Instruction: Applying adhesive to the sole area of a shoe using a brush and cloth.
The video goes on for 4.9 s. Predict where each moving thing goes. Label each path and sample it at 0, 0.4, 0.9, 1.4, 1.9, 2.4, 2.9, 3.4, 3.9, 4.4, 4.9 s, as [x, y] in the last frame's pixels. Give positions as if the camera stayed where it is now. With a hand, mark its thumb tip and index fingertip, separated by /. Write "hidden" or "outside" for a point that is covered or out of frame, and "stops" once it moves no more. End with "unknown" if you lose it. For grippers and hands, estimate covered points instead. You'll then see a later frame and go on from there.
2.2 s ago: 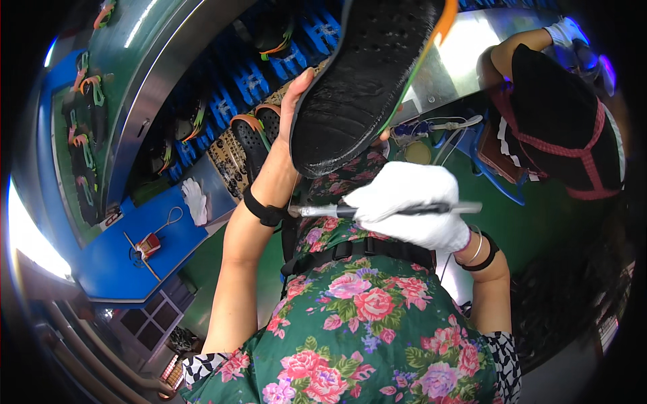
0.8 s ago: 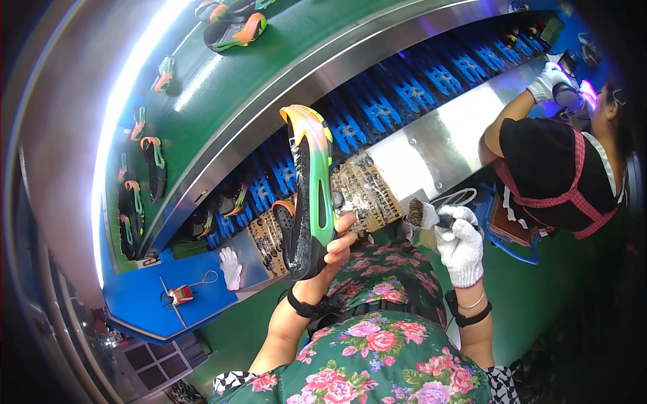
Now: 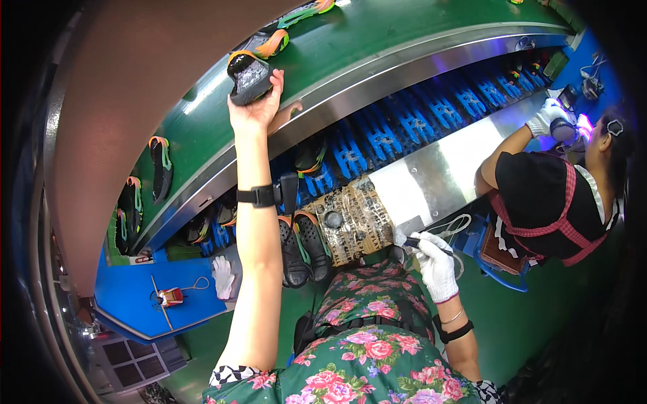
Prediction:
black shoe sole with orange and green trim: [251, 78] [260, 69] [252, 86] stops
black shoe sole with orange and green trim: hidden hidden hidden hidden hidden [345, 20] [343, 153] [369, 240] [355, 240] [364, 218] [352, 221]
black-handled glue brush with tube: [412, 242] [407, 245] [413, 244] [421, 235] [417, 236] [411, 240] [440, 242] [389, 246] [365, 243] [352, 229] [363, 230]
left hand: [241, 81]/[266, 68] [231, 97]/[268, 67] [310, 4]/outside [307, 15]/[312, 7] [369, 21]/outside [343, 32]/[340, 36] [345, 158]/[339, 146] [323, 221]/[380, 223] [302, 229]/[346, 207] [317, 234]/[365, 219] [315, 234]/[353, 213]
right hand: [424, 244]/[422, 236] [418, 248]/[417, 239] [422, 247]/[422, 239] [430, 241]/[429, 232] [424, 241]/[423, 233] [421, 243]/[419, 235] [452, 249]/[454, 238] [399, 264]/[401, 250] [381, 265]/[377, 259] [369, 258]/[362, 249] [376, 264]/[371, 248]

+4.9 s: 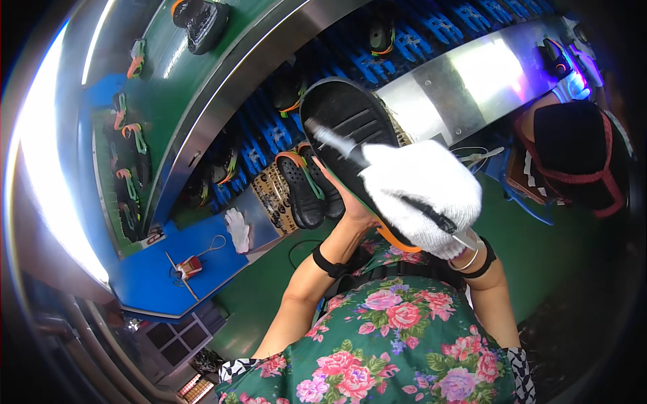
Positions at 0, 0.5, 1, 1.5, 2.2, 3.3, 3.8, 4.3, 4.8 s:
black shoe sole with orange and green trim: [354, 146] [353, 143] [346, 150] [335, 144] [314, 144] [297, 145] [300, 139] [306, 130] [316, 122]
black-handled glue brush with tube: [360, 156] [355, 165] [371, 173] [362, 194] [368, 207] [384, 205] [390, 204] [395, 201] [396, 209]
left hand: [312, 169]/[353, 138] [319, 161]/[374, 144] [297, 158]/[375, 142] [312, 166]/[377, 159] [290, 162]/[356, 139] [279, 163]/[337, 134] [292, 154]/[346, 136] [301, 144]/[357, 129] [286, 143]/[364, 121]
right hand: [385, 199]/[373, 179] [383, 205]/[363, 189] [391, 208]/[377, 191] [384, 224]/[371, 211] [392, 230]/[385, 221] [401, 230]/[394, 218] [408, 227]/[401, 215] [411, 228]/[404, 219] [411, 241]/[402, 232]

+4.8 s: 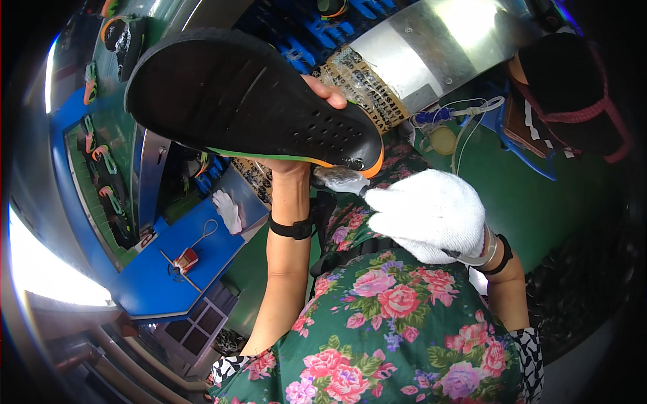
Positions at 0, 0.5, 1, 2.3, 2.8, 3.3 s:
black shoe sole with orange and green trim: [251, 105] [259, 105] [253, 110] [254, 122] [261, 120] [266, 113]
black-handled glue brush with tube: [367, 191] [365, 196] [353, 205] [381, 190] [388, 195] [394, 184]
left hand: [220, 139]/[313, 89] [234, 133]/[320, 88] [216, 145]/[311, 91] [265, 136]/[320, 106] [247, 148]/[326, 113] [266, 132]/[334, 106]
right hand: [390, 226]/[375, 221] [394, 228]/[380, 225] [390, 243]/[365, 239] [403, 214]/[399, 210] [407, 223]/[401, 219] [412, 210]/[408, 206]

